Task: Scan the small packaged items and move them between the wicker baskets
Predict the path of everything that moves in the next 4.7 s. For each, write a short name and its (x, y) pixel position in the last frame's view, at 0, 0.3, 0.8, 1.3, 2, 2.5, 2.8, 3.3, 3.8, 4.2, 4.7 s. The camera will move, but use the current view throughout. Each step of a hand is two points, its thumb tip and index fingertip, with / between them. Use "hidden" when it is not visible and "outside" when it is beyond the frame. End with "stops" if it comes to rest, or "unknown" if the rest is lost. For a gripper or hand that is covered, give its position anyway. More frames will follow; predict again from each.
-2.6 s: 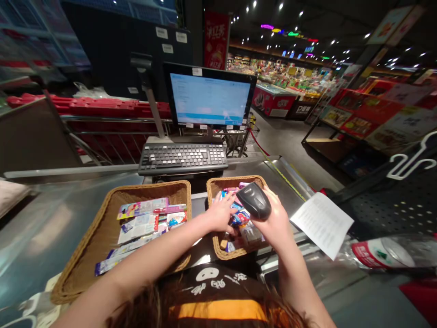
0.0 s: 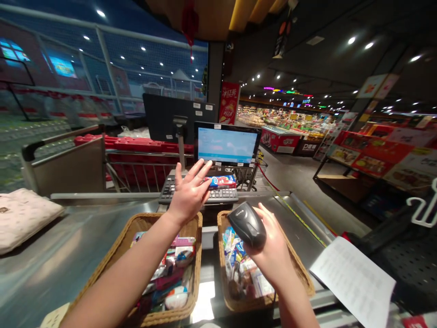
black barcode scanner: (247, 225) (235, 226) (228, 230) (211, 237) (185, 254) (195, 251) (234, 237) (280, 228) (283, 228) (281, 228) (287, 232)
blue and red snack packet: (223, 181) (214, 179) (203, 183) (184, 207) (147, 264) (145, 274) (144, 281) (142, 292) stops
left hand: (211, 189)/(213, 185) (202, 187)/(205, 183) (191, 192)/(194, 188) (171, 215)/(175, 211) (132, 273)/(138, 271) (144, 278)/(148, 268) (209, 257)/(212, 242) (261, 289)/(266, 281) (264, 287)/(270, 269) (255, 283)/(255, 255) (253, 272)/(252, 247)
right hand: (250, 238)/(244, 219) (238, 240)/(234, 218) (232, 245)/(225, 224) (216, 253)/(209, 231) (189, 271)/(183, 254) (197, 268)/(191, 249) (236, 254)/(232, 231) (281, 244)/(279, 222) (283, 243)/(283, 222) (283, 243)/(279, 224) (288, 247)/(286, 225)

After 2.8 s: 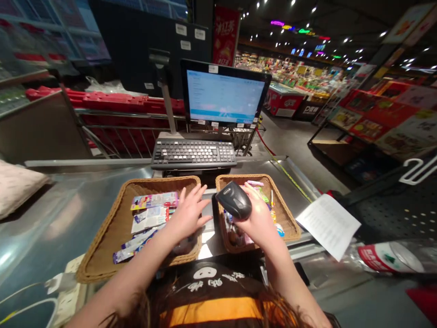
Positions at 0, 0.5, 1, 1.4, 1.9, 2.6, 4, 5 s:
black barcode scanner: (234, 200) (280, 190) (283, 190) (281, 190) (286, 193) (282, 193) (228, 192) (205, 200)
small white and purple box: hidden hidden hidden (256, 216) (253, 212) (248, 185) (201, 157) (176, 175)
left hand: (209, 216)/(211, 203) (256, 237)/(260, 231) (258, 234)/(263, 222) (250, 232)/(250, 212) (249, 225)/(248, 205) (239, 194)/(242, 177) (191, 168)/(192, 146) (170, 187)/(170, 165)
right hand: (236, 214)/(233, 194) (280, 204)/(281, 184) (282, 203)/(284, 184) (282, 203)/(280, 186) (285, 206)/(286, 187) (282, 205)/(283, 187) (231, 207)/(226, 187) (208, 214)/(204, 195)

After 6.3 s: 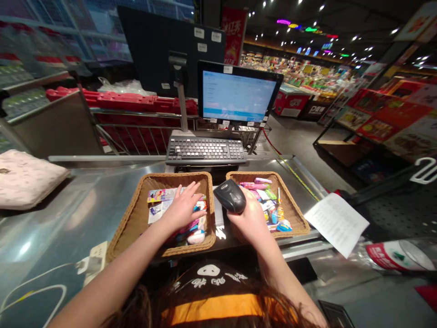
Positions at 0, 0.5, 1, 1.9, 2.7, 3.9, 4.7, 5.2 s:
black barcode scanner: (230, 196) (277, 189) (283, 189) (282, 190) (283, 190) (286, 192) stops
small white and purple box: (187, 215) (196, 205) stops
left hand: (206, 212)/(203, 197) (245, 208)/(252, 212) (240, 212)/(246, 213) (241, 205)/(243, 209) unknown
right hand: (232, 210)/(228, 195) (274, 200)/(275, 188) (282, 200)/(283, 187) (281, 201)/(282, 187) (283, 200)/(284, 185) (284, 203)/(286, 186) (288, 202)/(289, 186) (285, 199)/(287, 183)

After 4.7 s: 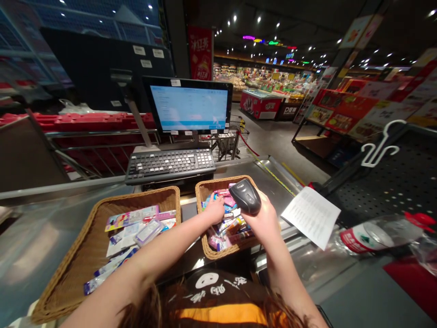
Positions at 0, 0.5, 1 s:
thin pink candy stick: hidden (224, 194) (213, 188)
left hand: (221, 218)/(224, 215) (220, 201)/(222, 198) (204, 191)/(205, 189)

